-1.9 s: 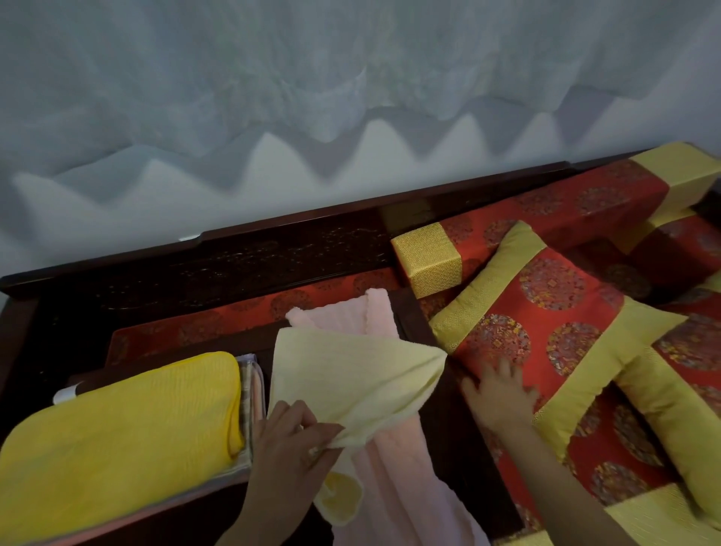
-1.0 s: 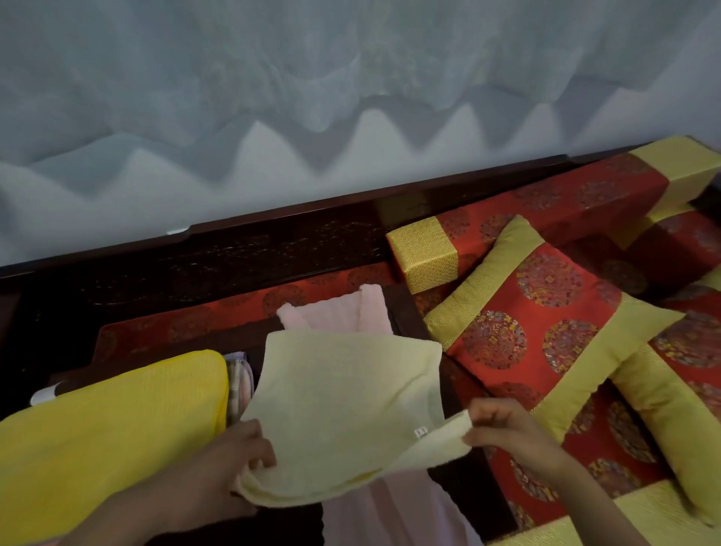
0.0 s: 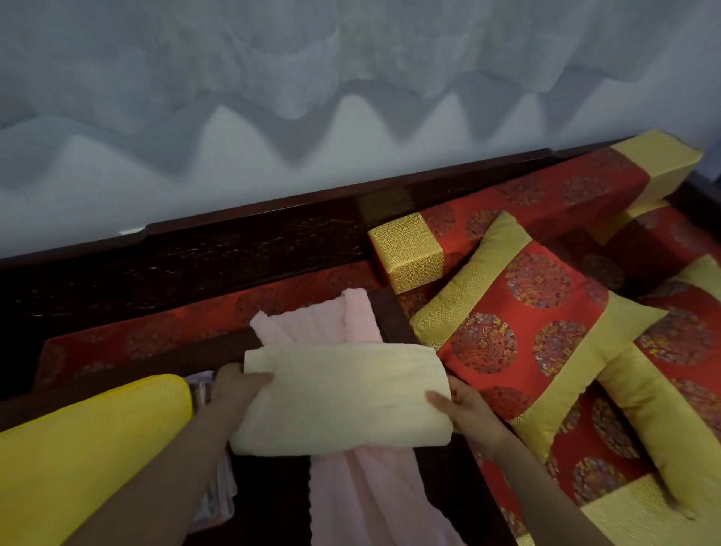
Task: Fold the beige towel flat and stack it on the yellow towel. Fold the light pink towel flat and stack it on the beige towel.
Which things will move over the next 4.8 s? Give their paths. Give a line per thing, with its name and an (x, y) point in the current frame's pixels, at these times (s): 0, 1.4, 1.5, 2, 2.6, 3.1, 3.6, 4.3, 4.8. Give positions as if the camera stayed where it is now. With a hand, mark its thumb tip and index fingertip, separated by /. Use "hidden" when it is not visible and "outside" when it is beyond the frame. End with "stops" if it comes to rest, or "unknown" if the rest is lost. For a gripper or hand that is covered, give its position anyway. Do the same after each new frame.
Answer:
beige towel: (344, 397) (34, 506) (33, 506) (31, 516) stops
light pink scalloped towel: (363, 464) (363, 464) (363, 464) (363, 464) (363, 464) (348, 464) (345, 463) (355, 519) (364, 511)
left hand: (276, 372)/(258, 375) outside outside (263, 463)/(257, 453) outside (307, 452)/(301, 467) (330, 490)/(316, 506) (261, 457)/(261, 445) (282, 398)/(286, 400)
right hand: (422, 395)/(421, 383) (171, 415)/(184, 409) (172, 411)/(193, 410) (395, 431)/(395, 437) (418, 469)/(430, 479) (373, 484)/(380, 461) (369, 544)/(374, 509) (403, 517)/(377, 496) (398, 487)/(397, 489)

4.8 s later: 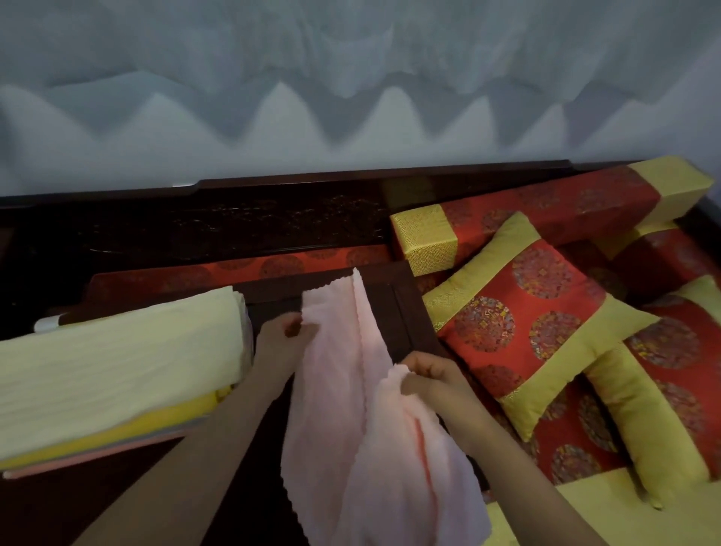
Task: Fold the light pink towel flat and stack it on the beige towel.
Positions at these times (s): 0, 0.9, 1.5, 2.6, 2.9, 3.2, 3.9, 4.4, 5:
light pink scalloped towel: (366, 422) (327, 429) (313, 409) (290, 192) (310, 267) (331, 330) (318, 340) (322, 332) (283, 345)
left hand: (309, 323)/(311, 327) (258, 366)/(267, 370) (228, 376)/(233, 384) (79, 54)/(70, 48) (296, 162)/(301, 128) (346, 262)/(348, 254) (288, 279)/(300, 268) (241, 260)/(248, 247) (286, 284)/(290, 289)
right hand: (401, 387)/(400, 391) (361, 429)/(357, 409) (378, 327)/(378, 322) (478, 130)/(486, 135) (380, 184)/(384, 176) (399, 229)/(391, 213) (401, 350)/(395, 344) (447, 332)/(450, 329) (369, 347)/(350, 340)

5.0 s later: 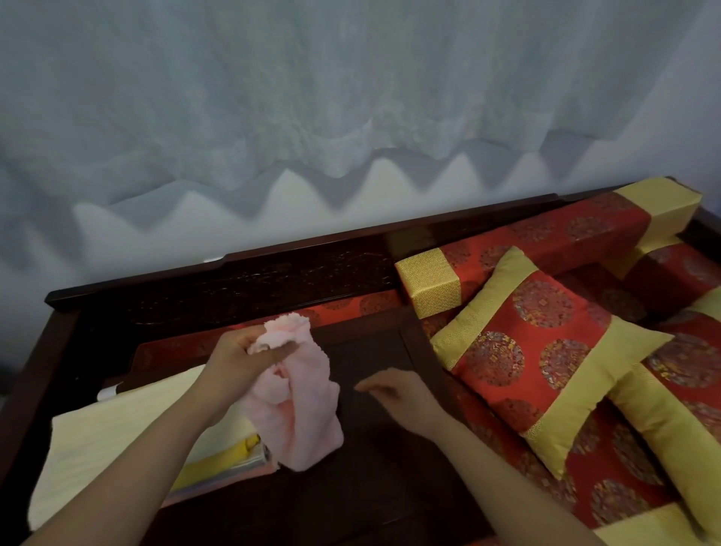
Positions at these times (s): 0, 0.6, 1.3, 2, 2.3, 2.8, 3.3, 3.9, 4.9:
light pink scalloped towel: (293, 394) (295, 396) (312, 383) (360, 358) (381, 435) (382, 416) (334, 369) (140, 429) (163, 505)
left hand: (293, 343)/(296, 347) (284, 334)/(291, 324) (341, 323)/(333, 318) (271, 385)/(276, 373) (299, 447)/(301, 445) (321, 394)/(290, 389) (284, 356)/(268, 340) (66, 440)/(57, 453) (488, 449)/(467, 365)
right hand: (375, 390)/(357, 385) (397, 415)/(378, 398) (350, 310)/(349, 304) (495, 344)/(483, 350) (487, 437)/(489, 446) (440, 391)/(457, 389) (408, 328)/(411, 317) (232, 375)/(246, 356) outside

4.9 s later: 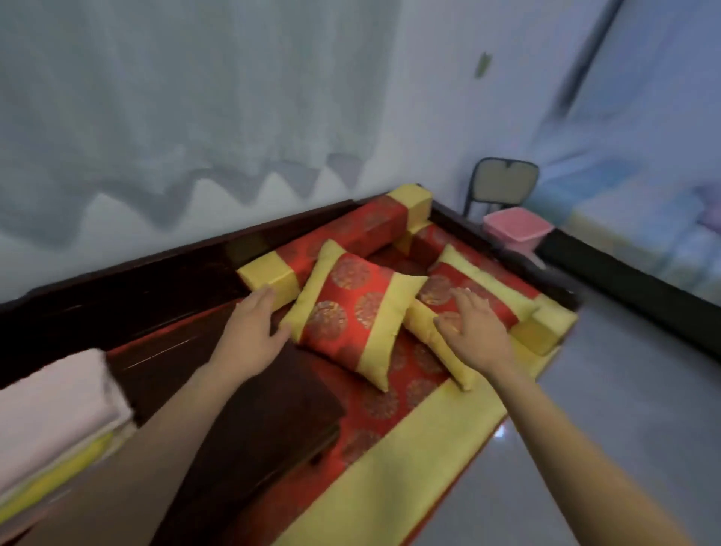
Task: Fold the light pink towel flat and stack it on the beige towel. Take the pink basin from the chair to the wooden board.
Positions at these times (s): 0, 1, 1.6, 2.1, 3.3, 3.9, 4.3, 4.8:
pink plastic basin: (517, 227) (517, 227) (517, 227) (517, 227) (520, 231) (539, 189) (579, 224) (660, 326)
left hand: (291, 319)/(274, 281) (662, 262)/(641, 248) (638, 215)/(623, 211) (564, 202)/(551, 203) (510, 218)/(508, 222) (553, 175)/(551, 179) (637, 232)/(638, 233) outside
right hand: (435, 314)/(451, 288) outside (714, 217)/(707, 218) (610, 195)/(606, 196) (541, 207)/(541, 210) (556, 156)/(548, 163) (572, 178)/(568, 181) (627, 258)/(621, 262)

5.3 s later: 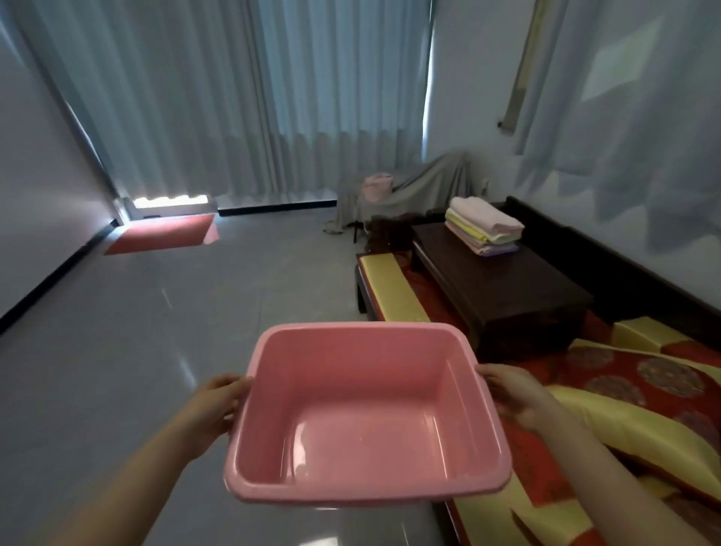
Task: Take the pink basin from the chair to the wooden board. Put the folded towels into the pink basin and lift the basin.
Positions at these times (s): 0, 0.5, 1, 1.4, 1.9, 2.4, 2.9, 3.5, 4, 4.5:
beige towel: (475, 230) (475, 230) (475, 230) (475, 230) (475, 230) (475, 230) (475, 230) (445, 217) (455, 187) (490, 215)
light pink scalloped towel: (486, 214) (486, 214) (486, 214) (486, 214) (486, 214) (486, 214) (478, 218) (469, 210) (479, 174) (512, 191)
stack of folded yellow, grey and pink towels: (478, 240) (478, 240) (478, 240) (478, 240) (478, 240) (478, 240) (460, 238) (457, 230) (465, 193) (487, 215)
pink plastic basin: (367, 412) (393, 288) (473, 261) (500, 264) (506, 269) stops
left hand: (255, 385)/(256, 391) (332, 239)/(330, 242) (438, 214)/(436, 215) (479, 217)/(476, 217) (487, 217)/(485, 222) (478, 183)/(478, 184) (465, 200)/(464, 211) (457, 198)/(457, 205) (466, 160)/(468, 173) (495, 176)/(498, 185)
right hand: (473, 371)/(468, 375) (469, 280)/(467, 286) (537, 266)/(534, 263) (549, 268)/(546, 268) (555, 262)/(548, 267) (520, 190)/(524, 192) (494, 228)/(496, 240) (486, 222)/(483, 221) (502, 180)/(503, 188) (541, 203)/(555, 214)

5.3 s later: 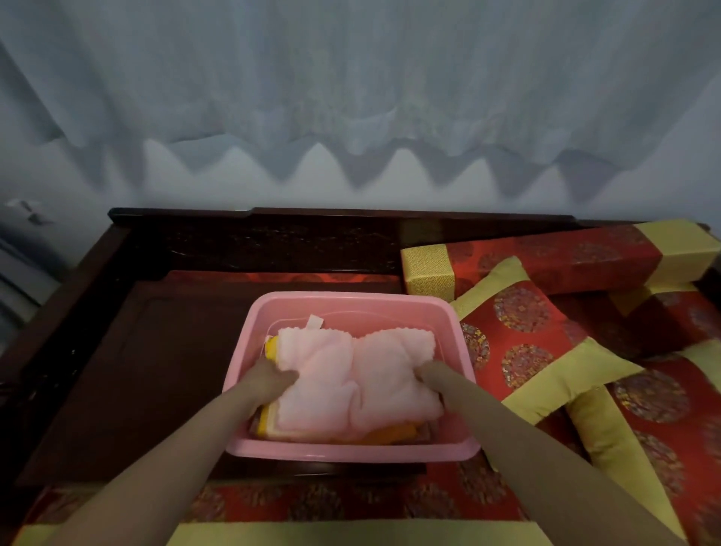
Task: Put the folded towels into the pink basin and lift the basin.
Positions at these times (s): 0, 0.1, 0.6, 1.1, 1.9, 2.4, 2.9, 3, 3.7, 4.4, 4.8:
light pink scalloped towel: (355, 381) (354, 380) (351, 389) (351, 389) (388, 412) outside outside outside outside outside outside
stack of folded yellow, grey and pink towels: (360, 435) (367, 436) (358, 443) (358, 443) (291, 397) (575, 517) outside outside outside outside outside
pink plastic basin: (353, 377) (353, 377) (353, 377) (353, 377) (391, 403) outside outside outside outside outside outside
left hand: (297, 374)/(283, 369) (286, 371)/(267, 339) (312, 435)/(304, 353) (275, 354)/(257, 312) (282, 350)/(285, 363) (594, 465)/(583, 469) outside outside outside outside outside
right hand: (413, 375)/(414, 376) (415, 380)/(426, 373) (403, 417)/(400, 364) (456, 338)/(447, 337) (509, 394)/(508, 395) outside unknown

